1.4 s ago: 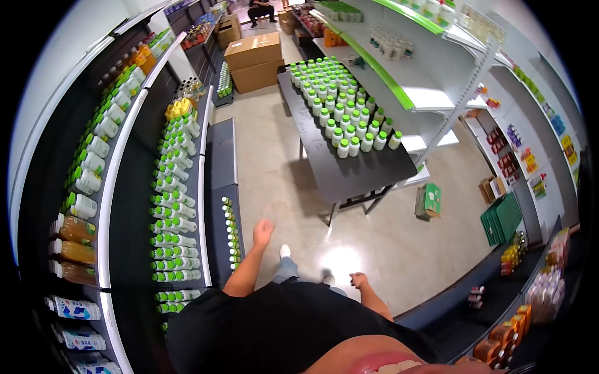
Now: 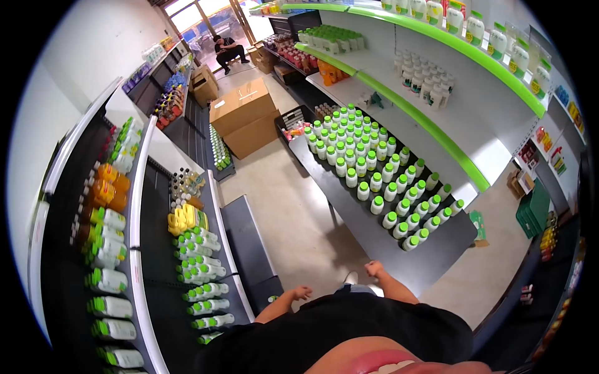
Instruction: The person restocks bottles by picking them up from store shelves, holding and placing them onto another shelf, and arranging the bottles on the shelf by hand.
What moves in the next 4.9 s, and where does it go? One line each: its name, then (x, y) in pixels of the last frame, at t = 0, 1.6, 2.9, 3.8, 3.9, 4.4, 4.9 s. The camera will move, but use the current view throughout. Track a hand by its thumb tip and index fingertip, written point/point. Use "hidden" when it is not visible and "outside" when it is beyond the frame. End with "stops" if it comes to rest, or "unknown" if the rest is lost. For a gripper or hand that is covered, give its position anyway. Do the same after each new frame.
white bottle with white cap: hidden hidden (362, 39) (386, 49) (384, 50) (354, 47) (318, 36)
left hand: (312, 287)/(312, 289) (254, 195)/(255, 196) (329, 67)/(332, 66) (392, 63)/(398, 60) (390, 63)/(397, 61) (360, 61)/(371, 59) (331, 54)/(338, 49)
right hand: (363, 265)/(366, 269) (311, 177)/(311, 181) (292, 156)/(292, 159) (272, 151)/(271, 151) (276, 155)/(277, 155) (341, 66)/(348, 65) (325, 47)/(333, 47)

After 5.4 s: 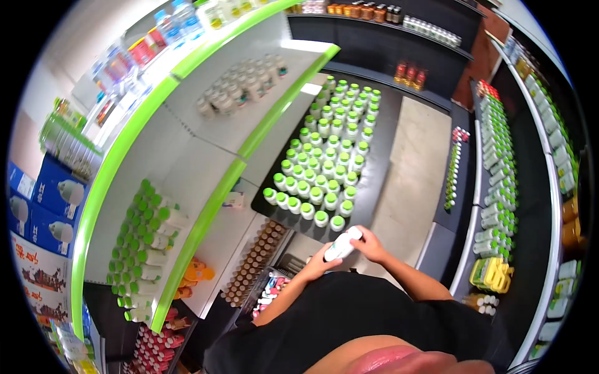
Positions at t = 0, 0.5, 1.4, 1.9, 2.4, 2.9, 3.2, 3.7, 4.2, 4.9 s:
white bottle with white cap: (343, 244) (455, 255) (472, 136) (479, 115) (473, 84) (482, 77) (481, 80) (477, 55) (459, 41) (461, 39)
left hand: (341, 262)/(339, 246) (446, 249)/(448, 245) (459, 135)/(463, 139) (474, 112)/(474, 112) (467, 84)/(469, 95) (476, 75)/(477, 77) (479, 78)/(478, 83) (472, 55)/(474, 59) (454, 43)/(458, 47) (463, 44)/(458, 44)
right hand: (350, 241)/(347, 233) (458, 260)/(443, 254) (477, 149)/(472, 154) (479, 126)/(473, 130) (474, 90)/(470, 92) (488, 88)/(485, 88) (486, 90)/(483, 91) (478, 58)/(479, 59) (459, 43)/(460, 43) (460, 40)/(462, 40)

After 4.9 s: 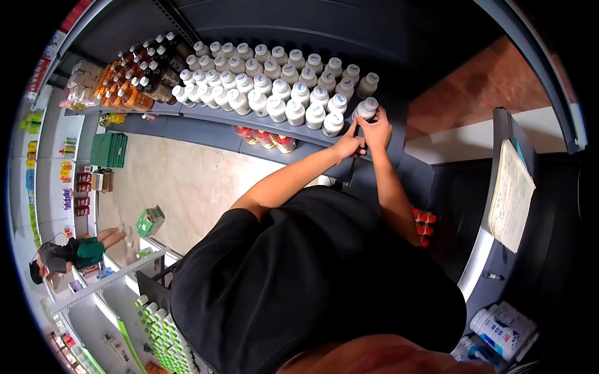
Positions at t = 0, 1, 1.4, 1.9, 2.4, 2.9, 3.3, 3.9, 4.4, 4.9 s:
left hand: (363, 143)/(355, 120) (231, 260)/(231, 260) (264, 266)/(264, 264) (239, 298)/(241, 296) (251, 306)/(254, 303) (263, 323)/(267, 319) (248, 341)/(247, 339) (277, 368)/(278, 365) outside outside
right hand: (360, 117)/(374, 106) (346, 144)/(350, 142) (300, 205)/(302, 203) (194, 203)/(196, 202) (192, 268)/(193, 266) (201, 300)/(202, 297) outside outside outside outside

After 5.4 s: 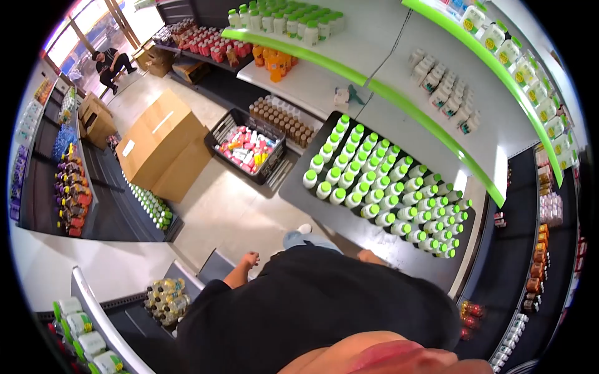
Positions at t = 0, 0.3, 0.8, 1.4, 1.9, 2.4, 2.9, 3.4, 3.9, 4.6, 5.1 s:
white bottle with white cap: (420, 72) (420, 72) (420, 72) (423, 72) (400, 68) (366, 62) (302, 182) (279, 319) (343, 335) (415, 370) outside
left hand: (259, 253)/(260, 254) (270, 189)/(273, 187) (351, 107)/(354, 107) (423, 79)/(419, 69) (393, 71)/(395, 63) (360, 63)/(368, 51) (288, 170)/(311, 170) (281, 306)/(290, 320) (347, 321)/(344, 327) (422, 360)/(418, 363) (461, 367)/(451, 369)
right hand: (355, 260)/(357, 259) (356, 251)/(357, 254) (348, 251)/(345, 254) (253, 229)/(252, 230) (372, 160)/(377, 162) (356, 52)/(371, 54) (312, 198)/(311, 188) (278, 337)/(288, 322) (344, 354)/(349, 342) outside/(413, 372) outside

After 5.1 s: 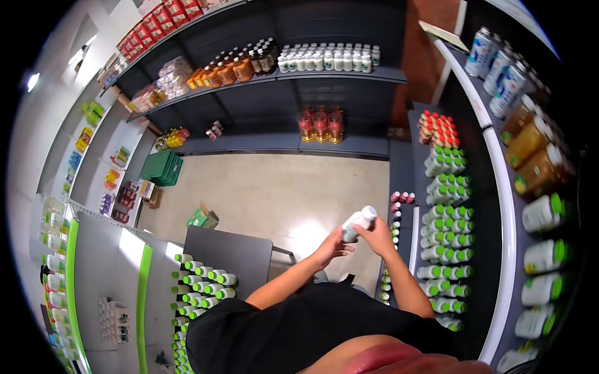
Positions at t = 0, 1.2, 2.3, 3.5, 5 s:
white bottle with white cap: (358, 223) (403, 92) (376, 59) hidden hidden
left hand: (338, 227)/(350, 232) (394, 91)/(395, 95) (366, 75)/(367, 77) (342, 208)/(343, 209) (369, 329)/(372, 326)
right hand: (356, 227)/(361, 216) (404, 91)/(406, 93) (375, 62)/(380, 61) (339, 143)/(335, 142) (265, 258)/(264, 245)

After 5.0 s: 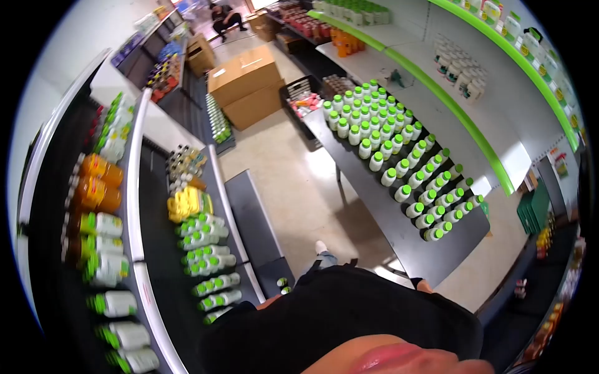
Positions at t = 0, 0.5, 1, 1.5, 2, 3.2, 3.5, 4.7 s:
white bottle with white cap: hidden hidden hidden (438, 43) (438, 43) (440, 42) (438, 41) (377, 31)
left hand: (287, 293)/(286, 296) (297, 175)/(301, 174) (247, 176)/(248, 178) (256, 146)/(257, 148) (281, 82)/(282, 85) (436, 43)/(437, 37) (434, 42)/(434, 36) (372, 31)/(380, 27)
right hand: (417, 278)/(425, 284) (357, 212)/(364, 211) (325, 171)/(325, 175) (314, 148)/(313, 152) (317, 123)/(318, 129) (283, 124)/(282, 125) (302, 125)/(302, 125) (368, 23)/(377, 24)

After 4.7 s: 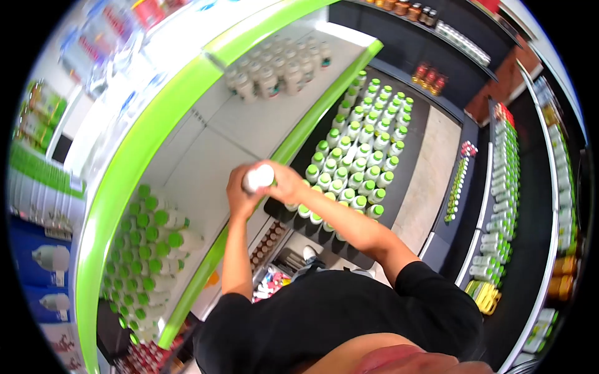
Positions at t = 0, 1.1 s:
white bottle with white cap: (258, 178) (463, 309)
left hand: (266, 184)/(253, 168) (468, 309)/(466, 304)
right hand: (260, 189)/(256, 169) (466, 310)/(464, 306)

